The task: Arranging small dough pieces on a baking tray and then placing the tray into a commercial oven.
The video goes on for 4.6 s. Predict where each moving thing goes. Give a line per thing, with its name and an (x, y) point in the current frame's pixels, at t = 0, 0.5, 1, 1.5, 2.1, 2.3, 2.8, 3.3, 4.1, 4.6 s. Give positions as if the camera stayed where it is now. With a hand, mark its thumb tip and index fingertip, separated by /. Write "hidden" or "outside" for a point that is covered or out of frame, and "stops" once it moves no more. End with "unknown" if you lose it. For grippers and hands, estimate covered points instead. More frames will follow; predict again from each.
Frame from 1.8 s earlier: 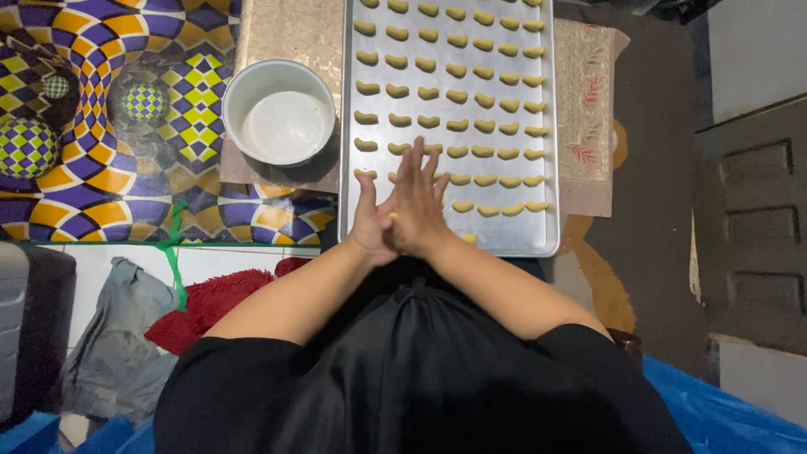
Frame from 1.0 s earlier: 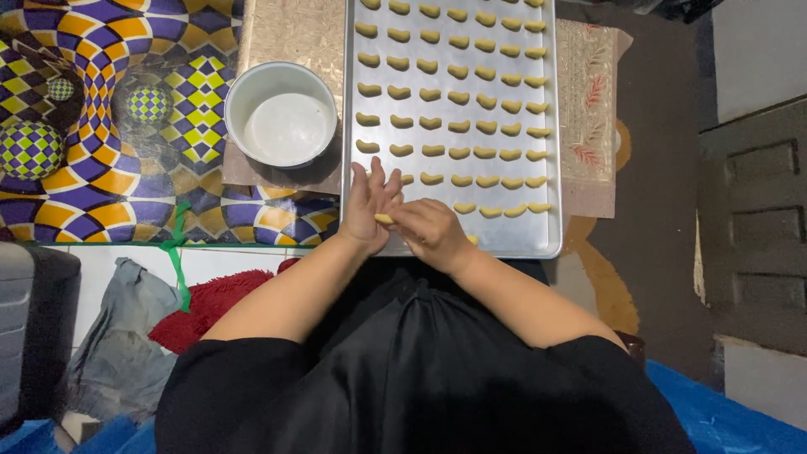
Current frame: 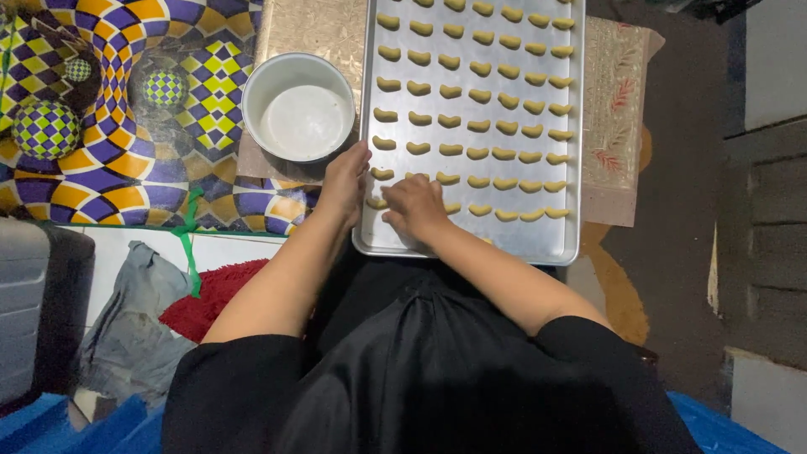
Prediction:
small yellow dough piece: (377, 203) (393, 197) stops
small yellow dough piece: (487, 241) (479, 225) (471, 210) hidden hidden hidden hidden hidden hidden (479, 223)
left hand: (362, 138)/(360, 144) (398, 156)/(387, 153) (440, 176)/(442, 185) (444, 161)/(493, 168) (438, 162)/(490, 180) (420, 151)/(480, 170) (457, 179)/(487, 181) (437, 233)/(483, 182) (429, 233)/(467, 180) (426, 159)/(484, 172)
right hand: (387, 215)/(386, 195) (455, 232)/(457, 225) (457, 220)/(461, 208) (430, 246)/(453, 176) (436, 198)/(491, 142) (434, 238)/(476, 163) (447, 208)/(495, 153) (427, 250)/(476, 175) (428, 228)/(470, 166) (446, 215)/(478, 164)

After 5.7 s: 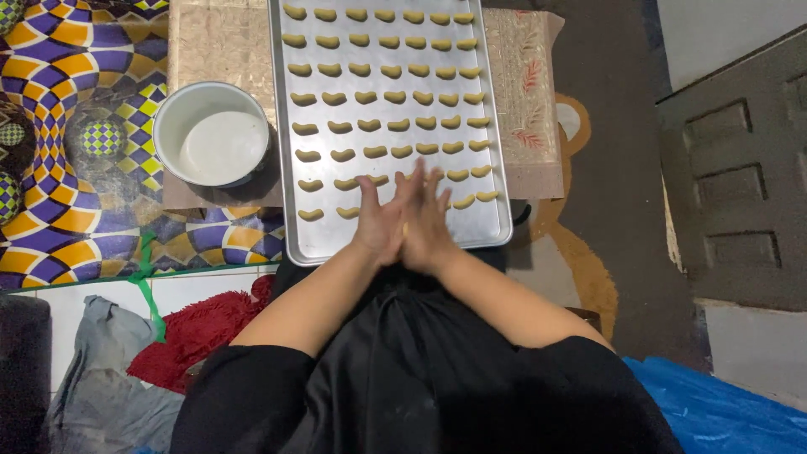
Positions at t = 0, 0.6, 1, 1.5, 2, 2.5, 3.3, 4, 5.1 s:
small yellow dough piece: (403, 230) (403, 236) (403, 240) (412, 229) (419, 222) (418, 233) (437, 247) stops
small yellow dough piece: hidden hidden hidden hidden hidden hidden (380, 238) (398, 243) hidden
left hand: (351, 177)/(411, 164) (363, 188)/(423, 160) (363, 182)/(425, 159) (357, 181)/(432, 174) (363, 177)/(416, 174) (415, 182)/(399, 162) (356, 176)/(358, 178) (339, 186)/(395, 198) (347, 180)/(405, 180)
right hand: (384, 256)/(415, 169) (390, 276)/(414, 180) (392, 261)/(411, 182) (414, 220)/(447, 144) (413, 229)/(414, 217) (425, 233)/(423, 232) (377, 249)/(380, 237) (376, 246)/(394, 190) (377, 235)/(408, 171)

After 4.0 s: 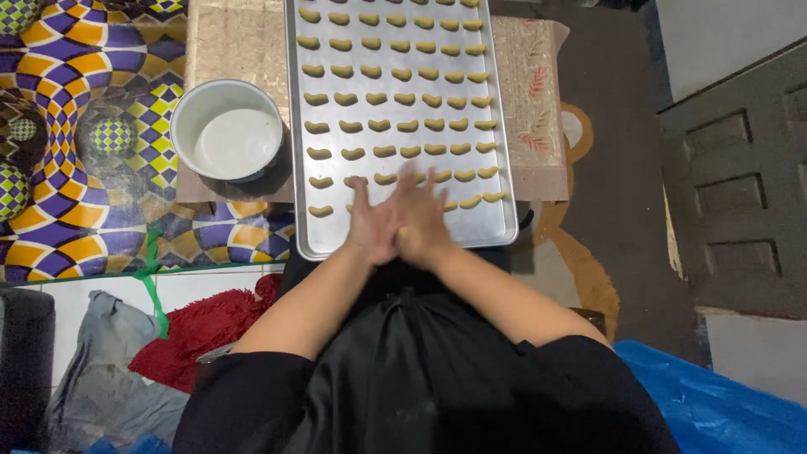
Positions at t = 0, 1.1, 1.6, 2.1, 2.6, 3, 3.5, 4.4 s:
small yellow dough piece: (402, 233) hidden hidden hidden hidden (380, 229) hidden hidden
left hand: (345, 175)/(399, 188) (353, 169)/(410, 173) (353, 187)/(411, 207) (333, 241)/(356, 188) (335, 179)/(389, 177) (317, 175)/(392, 166) (344, 186)/(410, 184) (353, 190)/(417, 208)
right hand: (380, 236)/(399, 181) (382, 226)/(413, 163) (354, 248)/(379, 169) (350, 264)/(358, 188) (355, 253)/(378, 177) (366, 255)/(385, 176) (373, 232)/(393, 164) (364, 254)/(389, 171)

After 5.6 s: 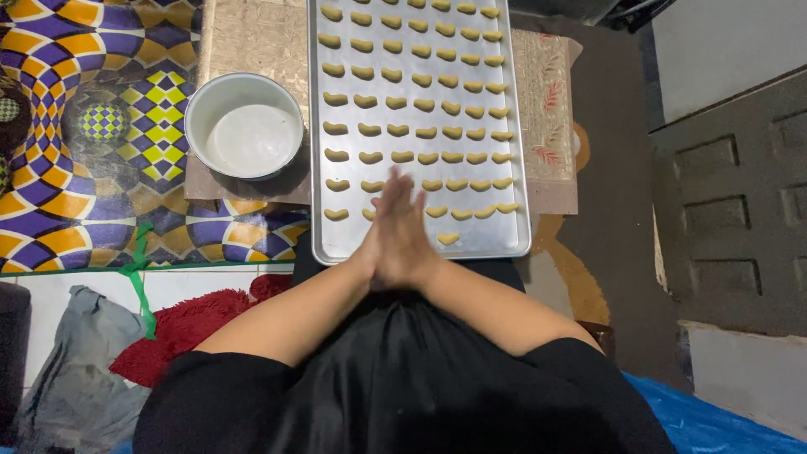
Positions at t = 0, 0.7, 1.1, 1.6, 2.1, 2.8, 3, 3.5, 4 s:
left hand: (358, 176)/(419, 191) (358, 186)/(417, 195) (343, 183)/(407, 186) (358, 193)/(415, 206) (351, 184)/(406, 199) (385, 194)/(424, 223) (341, 185)/(410, 191) (350, 194)/(400, 181) (350, 186)/(397, 171)
right hand: (359, 272)/(386, 187) (381, 236)/(412, 163) (383, 240)/(411, 165) (366, 238)/(400, 174) (368, 257)/(382, 185) (360, 258)/(374, 192) (374, 240)/(393, 181) (373, 231)/(402, 165) (367, 294)/(384, 195)

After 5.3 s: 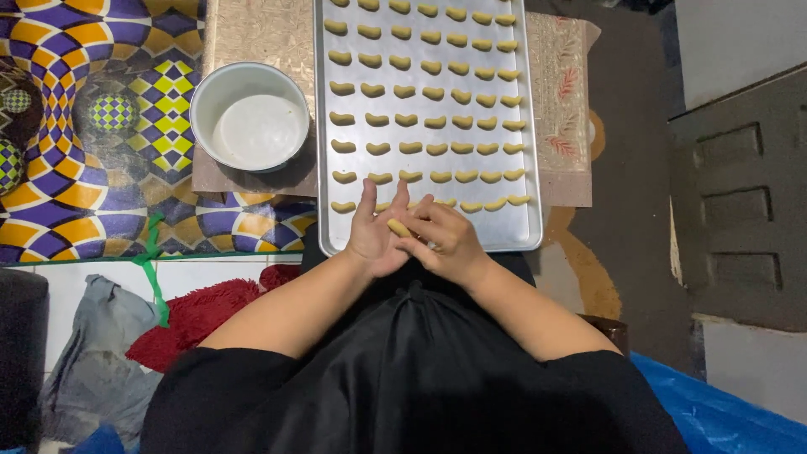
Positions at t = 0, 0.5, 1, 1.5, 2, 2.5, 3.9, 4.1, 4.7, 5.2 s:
left hand: (356, 178)/(401, 178) (385, 190)/(372, 183) (404, 187)/(382, 183) (396, 234)/(397, 212) (396, 235)/(402, 220) (399, 238)/(407, 221) (396, 209)/(395, 190) (394, 202)/(395, 193) (391, 208)/(393, 189) (360, 210)/(355, 178)
right hand: (392, 243)/(396, 223) (395, 242)/(394, 236) (408, 236)/(410, 229) (417, 236)/(418, 227) (410, 238)/(411, 228) (448, 233)/(447, 214) (430, 206)/(431, 196) (435, 208)/(434, 189) (459, 208)/(459, 191) (478, 204)/(479, 188)

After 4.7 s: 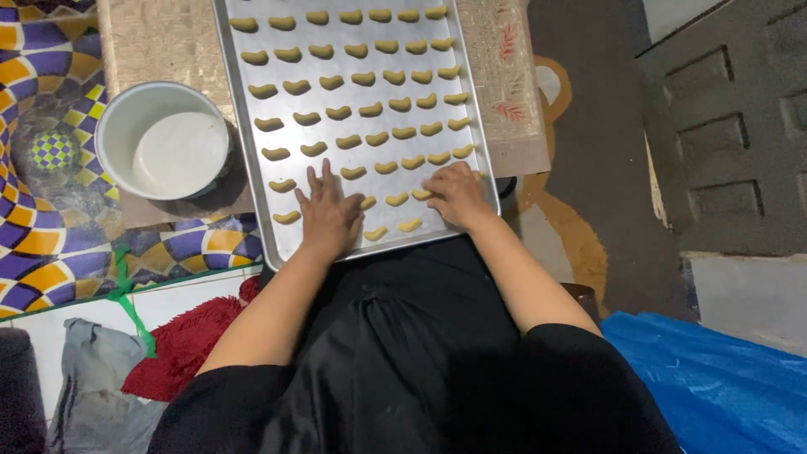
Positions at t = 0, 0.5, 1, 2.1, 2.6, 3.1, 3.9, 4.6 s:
left hand: (361, 218)/(359, 198) (329, 226)/(318, 195) (327, 225)/(308, 193) (346, 181)/(421, 181) (367, 174)/(425, 170) (340, 180)/(407, 177) (354, 179)/(425, 179) (346, 202)/(411, 162)
right hand: (431, 205)/(427, 188) (449, 197)/(448, 182) (443, 197)/(445, 187) (395, 233)/(407, 159) (381, 262)/(401, 174) (372, 257)/(405, 174) (383, 237)/(420, 161) (379, 213)/(404, 160)

